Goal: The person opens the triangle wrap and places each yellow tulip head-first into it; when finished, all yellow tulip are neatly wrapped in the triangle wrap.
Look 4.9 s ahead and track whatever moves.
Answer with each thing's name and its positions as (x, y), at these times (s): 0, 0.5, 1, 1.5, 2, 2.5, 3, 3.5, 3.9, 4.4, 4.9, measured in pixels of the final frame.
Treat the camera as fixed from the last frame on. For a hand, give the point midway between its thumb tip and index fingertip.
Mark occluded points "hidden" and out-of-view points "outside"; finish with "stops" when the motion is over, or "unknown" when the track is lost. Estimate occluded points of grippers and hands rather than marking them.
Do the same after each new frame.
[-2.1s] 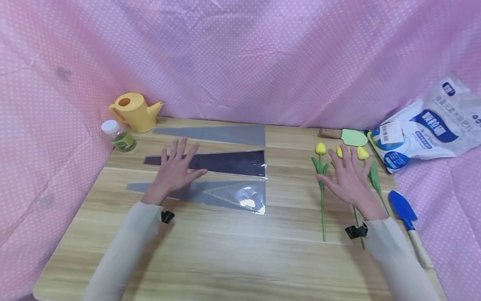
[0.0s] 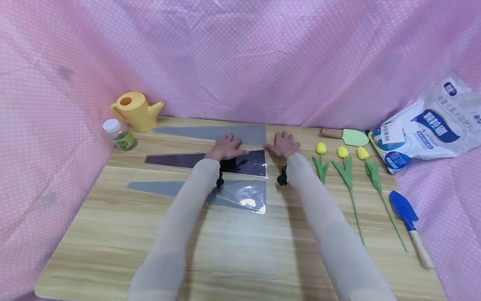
left hand: (242, 144) (244, 146) (247, 148) (252, 147) (253, 136) (253, 133) (251, 135) (255, 137) (257, 138) (255, 135) (251, 136)
right hand: (270, 141) (270, 140) (262, 137) (266, 123) (269, 121) (263, 120) (260, 120) (259, 122) (260, 125) (264, 130) (267, 135)

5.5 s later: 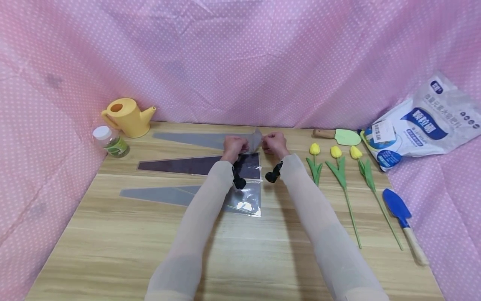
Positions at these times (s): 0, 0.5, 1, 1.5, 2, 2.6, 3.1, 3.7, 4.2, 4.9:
right hand: (261, 138) (264, 140) (264, 133) (290, 129) (319, 141) (324, 169) (320, 187) (319, 195) stops

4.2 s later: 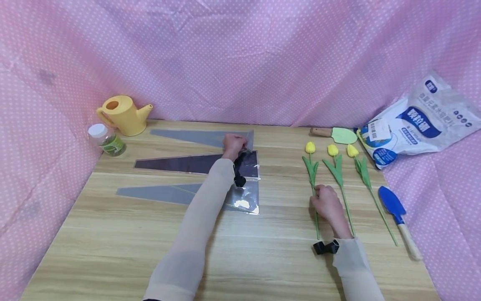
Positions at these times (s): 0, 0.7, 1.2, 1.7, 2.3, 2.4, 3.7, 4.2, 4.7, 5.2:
yellow tulip with green stem: (313, 186) (312, 187) (312, 187) (311, 187) (308, 183) (309, 181) (315, 146) (310, 131) (301, 125) (297, 122)
right hand: (315, 194) (315, 196) (314, 197) (311, 194) (305, 190) (305, 189) (303, 146) (297, 130) (288, 122) (283, 121)

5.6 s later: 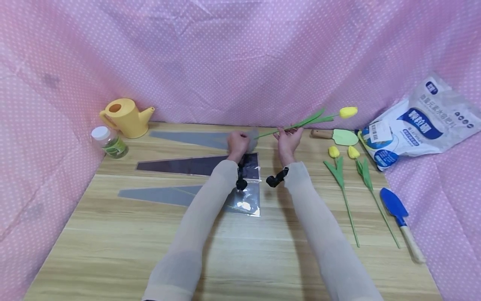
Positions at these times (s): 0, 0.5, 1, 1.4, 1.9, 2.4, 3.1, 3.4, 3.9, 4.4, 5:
grey translucent triangle wrap: (213, 140) (215, 139) (217, 139) (216, 139) (220, 138) (220, 138) (220, 138) (221, 137) stops
yellow tulip with green stem: (298, 125) (293, 128) (286, 129) (285, 130) (278, 130) (275, 130) (274, 131) (270, 131) (269, 130) (263, 132) (259, 131)
left hand: (246, 138) (252, 135) (254, 135) (254, 135) (258, 134) stops
right hand: (284, 124) (283, 125) (280, 126) (282, 126) (275, 128) (275, 125) (286, 125) (282, 126) (281, 125) (273, 128) (272, 127)

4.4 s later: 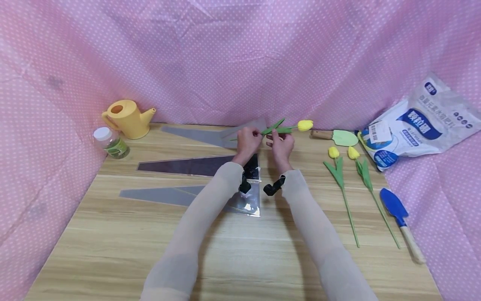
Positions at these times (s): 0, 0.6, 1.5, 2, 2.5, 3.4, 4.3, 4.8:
yellow tulip with green stem: (263, 132) (259, 132) (256, 132) (252, 132) (249, 131) (252, 136) stops
left hand: (258, 133) (259, 132) (260, 132) (264, 133) (266, 133) (250, 137) stops
right hand: (273, 128) (272, 127) (277, 130) (273, 130) (271, 130) (276, 131) (274, 132) (292, 130)

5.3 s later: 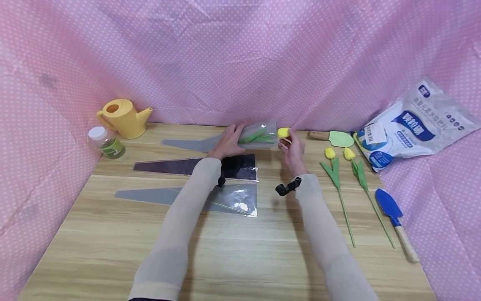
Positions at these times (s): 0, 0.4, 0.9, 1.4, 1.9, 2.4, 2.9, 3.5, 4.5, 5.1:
grey translucent triangle wrap: (223, 140) (223, 141) (224, 140) (224, 141) (224, 141) (221, 138) (219, 138) (212, 141) stops
yellow tulip with green stem: (245, 140) (245, 140) (241, 141) (235, 141) (228, 141) (226, 139) (224, 139) (219, 142) (214, 139) (215, 139)
left hand: (244, 136) (244, 136) (245, 136) (245, 136) (245, 136) (243, 134) (242, 134) (233, 136) (230, 142) (229, 137)
right hand: (287, 129) (285, 128) (283, 133) (280, 132) (273, 133) (270, 136) (267, 137) (263, 146) (255, 145) (267, 144)

